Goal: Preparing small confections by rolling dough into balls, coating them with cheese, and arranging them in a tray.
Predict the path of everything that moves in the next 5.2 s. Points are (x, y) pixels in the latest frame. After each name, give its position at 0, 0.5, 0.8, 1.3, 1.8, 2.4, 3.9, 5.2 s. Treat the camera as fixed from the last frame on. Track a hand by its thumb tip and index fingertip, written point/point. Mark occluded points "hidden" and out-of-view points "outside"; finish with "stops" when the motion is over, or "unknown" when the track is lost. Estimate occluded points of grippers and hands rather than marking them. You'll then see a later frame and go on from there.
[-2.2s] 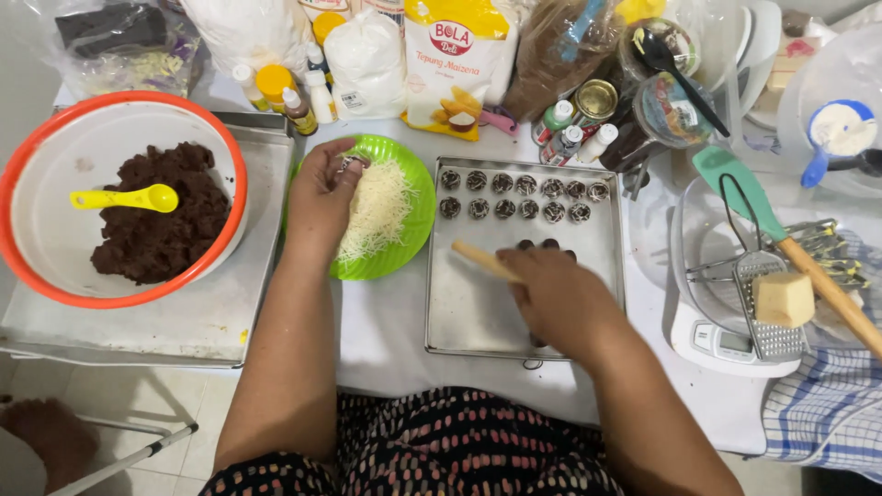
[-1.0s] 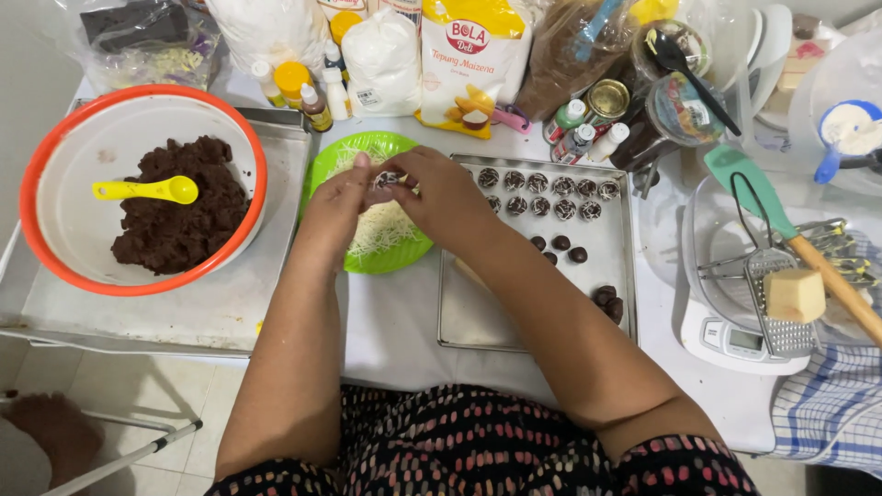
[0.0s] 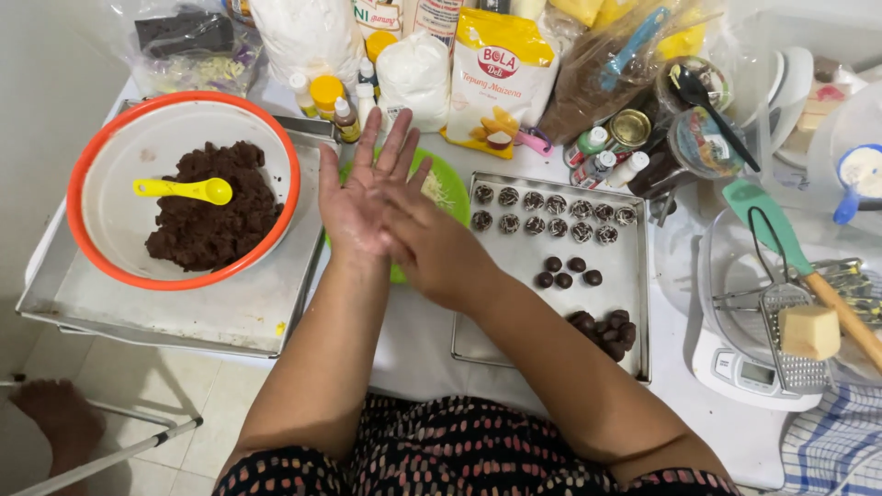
chocolate dough ball: hidden hidden hidden (384, 212) (377, 192) hidden (385, 201) (379, 198)
left hand: (320, 151)/(376, 111) (325, 148)/(386, 112) (325, 148)/(387, 112) (330, 148)/(388, 120) (305, 148)/(357, 114) (326, 153)/(384, 118) (326, 149)/(376, 111) (308, 148)/(360, 111)
right hand: (373, 239)/(366, 207) (361, 243)/(347, 199) (356, 259)/(346, 222) (371, 220)/(366, 176) (379, 226)/(380, 191) (375, 220)/(370, 171) (389, 208)/(374, 182) (390, 228)/(377, 183)

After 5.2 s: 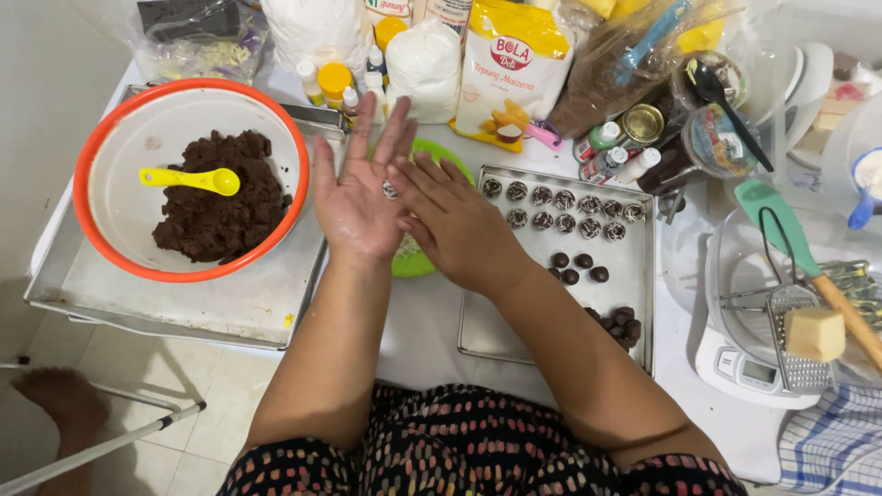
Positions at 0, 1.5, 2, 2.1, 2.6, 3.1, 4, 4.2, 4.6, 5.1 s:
chocolate dough ball: (390, 190) (447, 193) (595, 240) (563, 255) (528, 256) stops
chocolate dough ball: (560, 259) (560, 259) (560, 259) (560, 259) (560, 259) (538, 226) (424, 197) (405, 200) (421, 196) (428, 203)
left hand: (317, 137)/(370, 99) (365, 138)/(416, 103) (366, 135)/(409, 98) (378, 137)/(421, 103) (382, 140)/(400, 111) (365, 144)/(368, 117) (411, 221)/(404, 209) (416, 207)/(408, 197) (427, 204)/(423, 187) (435, 217)/(436, 192)
right hand: (400, 221)/(388, 174) (435, 203)/(427, 170) (580, 253)/(577, 229) (547, 266)/(538, 239) (579, 246)/(564, 234) (532, 234)/(523, 217) (604, 209)/(603, 194) (604, 211)/(603, 200) stops

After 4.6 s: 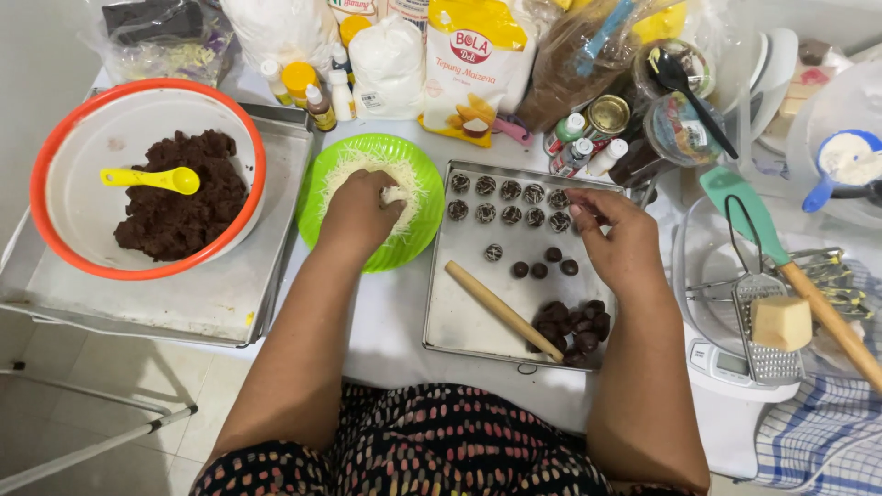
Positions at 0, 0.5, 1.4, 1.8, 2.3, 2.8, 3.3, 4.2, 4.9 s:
chocolate dough ball: (390, 196) (397, 203) (377, 184) (379, 186) (378, 186) (369, 169) (380, 172) (382, 178) (352, 201)
left hand: (395, 203)/(392, 186) (403, 216)/(404, 191) (387, 191)/(383, 180) (390, 196)/(386, 176) (372, 175)/(374, 168) (367, 168)/(367, 152) (373, 165)/(376, 150) (319, 148)/(359, 136) (289, 150)/(348, 110)
right hand: (573, 208)/(571, 196) (570, 208)/(570, 196) (568, 207)/(566, 197) (569, 208)/(566, 198) (569, 207)/(567, 198) (569, 209)/(565, 196) (477, 207)/(465, 176) (375, 192)/(370, 158) (351, 231)/(343, 199)

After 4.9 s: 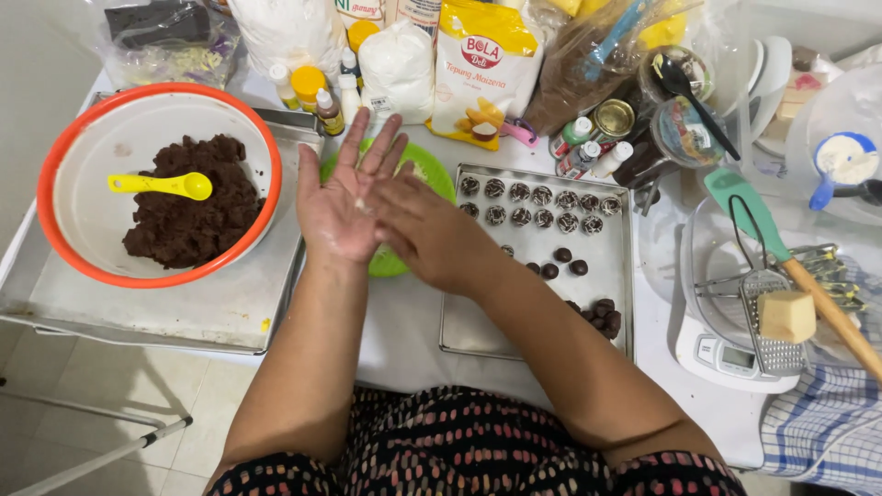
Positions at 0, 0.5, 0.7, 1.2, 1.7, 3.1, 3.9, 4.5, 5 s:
chocolate dough ball: (365, 204) (368, 199) (370, 196) hidden hidden hidden (392, 187) (545, 215) (504, 265)
left hand: (302, 154)/(361, 114) (321, 148)/(382, 112) (305, 156)/(363, 117) (309, 151)/(367, 114) (324, 150)/(384, 117) (324, 151)/(380, 119) (322, 144)/(369, 113) (406, 168)/(387, 145) (407, 162)/(404, 189)
right hand: (370, 234)/(358, 202) (343, 257)/(325, 218) (374, 226)/(362, 180) (351, 255)/(333, 220) (361, 230)/(354, 193) (350, 252)/(349, 216) (388, 199)/(383, 175) (533, 229)/(533, 195) (508, 273)/(508, 217)

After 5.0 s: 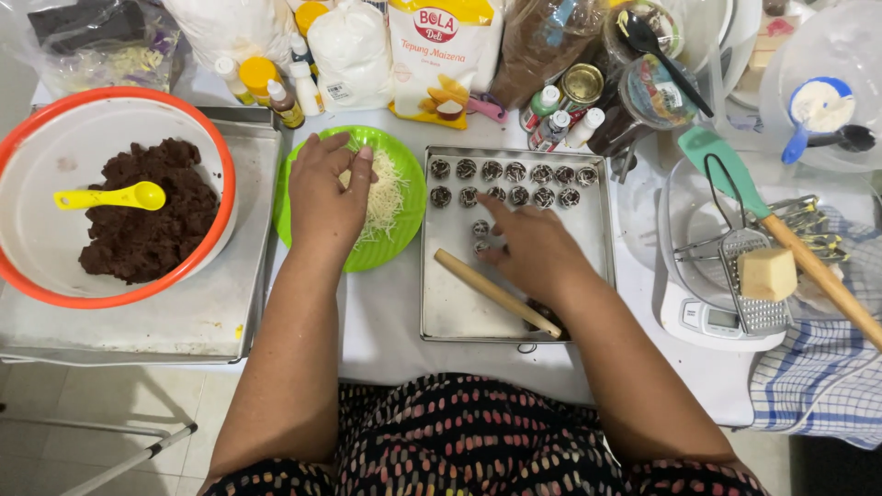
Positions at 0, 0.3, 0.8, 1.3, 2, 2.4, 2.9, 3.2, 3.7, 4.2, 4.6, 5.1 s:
chocolate dough ball: (508, 251) (508, 251) (508, 227) (365, 205) (355, 199) (365, 202) (361, 194) (360, 189) (375, 194) (356, 188) (345, 185) (356, 185)
left hand: (368, 151)/(370, 179) (380, 185)/(366, 160) (325, 165)/(349, 141) (328, 193)/(352, 174) (366, 207)/(369, 193) (379, 209)/(377, 196) (377, 207)/(369, 184) (378, 199)/(374, 183) (382, 199)/(385, 185) (372, 190)/(375, 171) (358, 182)/(352, 166) (365, 189)/(365, 175)
right hand: (485, 256)/(482, 198) (535, 229)/(525, 219) (512, 241)/(504, 215) (453, 175)/(449, 149) (576, 173)/(573, 155) (585, 171)/(582, 154) (584, 172)/(580, 155) stops

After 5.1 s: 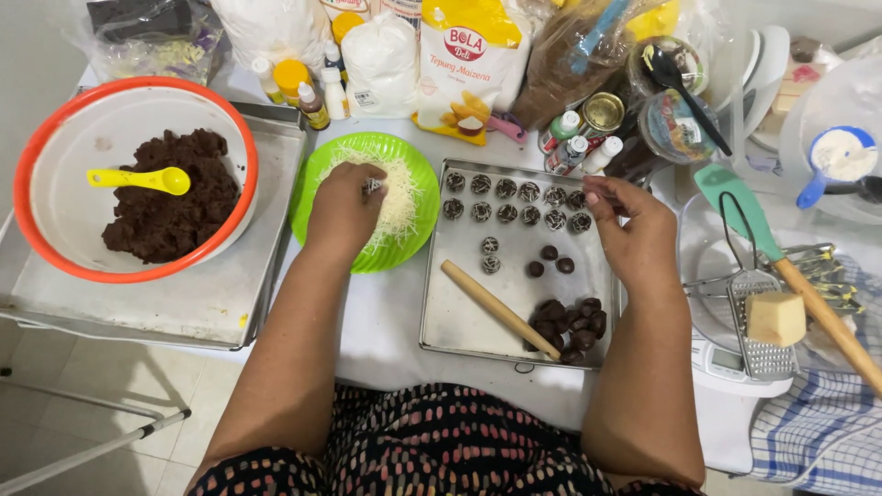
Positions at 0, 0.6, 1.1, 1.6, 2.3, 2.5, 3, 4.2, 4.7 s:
chocolate dough ball: (372, 186) (392, 201) (391, 197) (377, 190) (364, 172) (376, 177) (389, 172) (325, 194) hidden
left hand: (381, 191)/(382, 177) (401, 212)/(403, 190) (367, 182)/(366, 168) (378, 192)/(380, 179) (366, 173)/(359, 149) (376, 173)/(362, 149) (360, 152)/(355, 143) (272, 137)/(333, 108) (290, 138)/(357, 114)
right hand: (592, 196)/(589, 180) (589, 197)/(586, 182) (586, 197)/(584, 181) (585, 200)/(583, 184) (556, 198)/(551, 174) (454, 199)/(443, 166) (384, 178)/(381, 153) (333, 246)/(319, 206) (319, 245)/(302, 204)

